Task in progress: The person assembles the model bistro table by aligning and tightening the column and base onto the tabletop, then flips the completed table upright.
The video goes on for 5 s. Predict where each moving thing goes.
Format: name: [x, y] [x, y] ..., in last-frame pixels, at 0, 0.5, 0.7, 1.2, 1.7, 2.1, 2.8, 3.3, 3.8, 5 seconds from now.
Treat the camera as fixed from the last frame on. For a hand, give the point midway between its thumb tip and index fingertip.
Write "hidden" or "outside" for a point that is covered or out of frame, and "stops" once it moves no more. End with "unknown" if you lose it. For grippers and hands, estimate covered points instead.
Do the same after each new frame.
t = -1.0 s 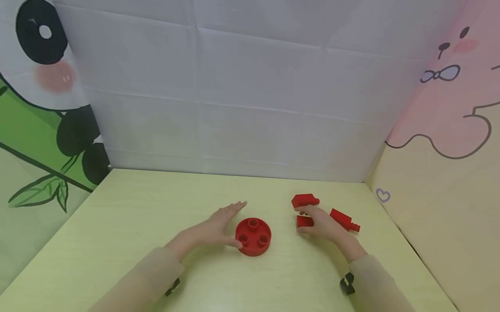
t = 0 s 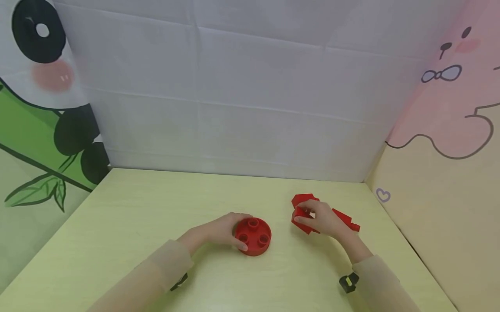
red block leg with threaded tip: [303, 220] [295, 214] [289, 213] [273, 221] [269, 228] [269, 231] [269, 233] [265, 233] stops
right hand: [289, 214] [286, 205] [284, 204] [272, 214] [268, 223] [268, 227] [261, 231] [258, 235] [253, 228] [256, 231]

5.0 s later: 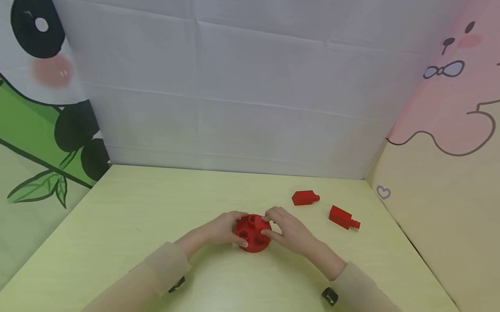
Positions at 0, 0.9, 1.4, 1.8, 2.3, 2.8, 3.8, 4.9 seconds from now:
left hand: [243, 229] [242, 229] [242, 229] [242, 229] [242, 229] [242, 228] [242, 228] [270, 222]
right hand: [256, 228] [256, 221] [256, 222] [259, 223] [259, 230] [264, 226] [265, 227] [321, 204]

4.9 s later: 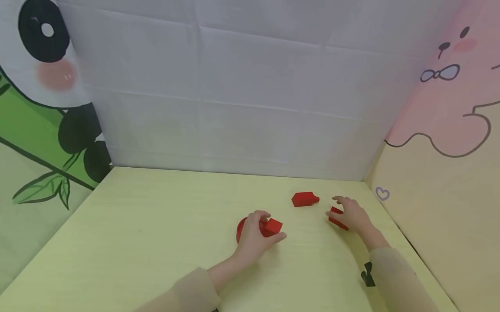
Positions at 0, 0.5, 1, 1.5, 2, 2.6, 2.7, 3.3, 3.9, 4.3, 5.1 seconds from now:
round red tabletop with three sockets: [252, 233] [252, 233] [254, 231] [259, 229] [258, 229] [259, 226] stops
red block leg with threaded tip: [271, 228] [271, 228] [271, 227] [267, 228] [259, 229] [255, 226] [255, 225] [251, 219] stops
red block leg with threaded tip: [340, 218] [339, 217] [339, 212] [328, 197] [304, 193] [286, 206] [282, 209] [273, 217] [276, 217] stops
left hand: [270, 223] [270, 223] [269, 224] [263, 227] [253, 227] [248, 222] [247, 220] [242, 213] stops
right hand: [321, 205] [321, 210] [324, 201] [322, 183] [304, 184] [284, 200] [281, 203] [272, 210] stops

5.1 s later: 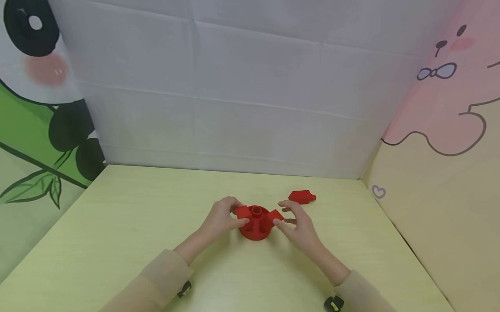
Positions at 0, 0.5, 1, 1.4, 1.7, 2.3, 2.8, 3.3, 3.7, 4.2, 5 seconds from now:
right hand: [269, 212] [269, 214] [266, 218] [260, 219] [260, 220] [263, 216] [260, 215] [257, 212] [259, 211] stops

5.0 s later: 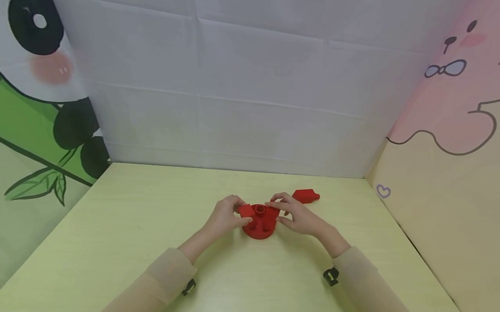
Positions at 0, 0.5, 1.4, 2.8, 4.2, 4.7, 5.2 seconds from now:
red block leg with threaded tip: [248, 214] [248, 213] [248, 214] [247, 213] [247, 210] [250, 204] [250, 202]
red block leg with threaded tip: [271, 216] [275, 216] [273, 218] [274, 219] [268, 224] [257, 224] [257, 224]
left hand: [242, 212] [243, 213] [242, 213] [242, 213] [241, 203] [243, 197] [240, 189]
right hand: [265, 212] [266, 214] [269, 213] [269, 216] [292, 193] [292, 194] [295, 190]

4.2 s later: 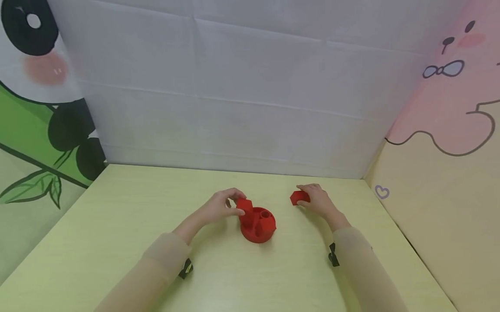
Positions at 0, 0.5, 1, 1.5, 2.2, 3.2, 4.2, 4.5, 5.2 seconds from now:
red block leg with threaded tip: [245, 211] [248, 206] [248, 204] [248, 204] [247, 202] [253, 203] [264, 199] stops
red block leg with threaded tip: [266, 225] [256, 226] [255, 226] [255, 226] [255, 225] [248, 224] [247, 214] stops
red block leg with threaded tip: [301, 198] [300, 198] [302, 193] [304, 182] [294, 184] [273, 210] [266, 215] stops
left hand: [239, 205] [241, 198] [239, 191] [244, 209] [252, 224] [244, 221] [240, 210] stops
right hand: [290, 194] [291, 195] [293, 191] [298, 178] [291, 179] [271, 207] [264, 215] [264, 216] [261, 210]

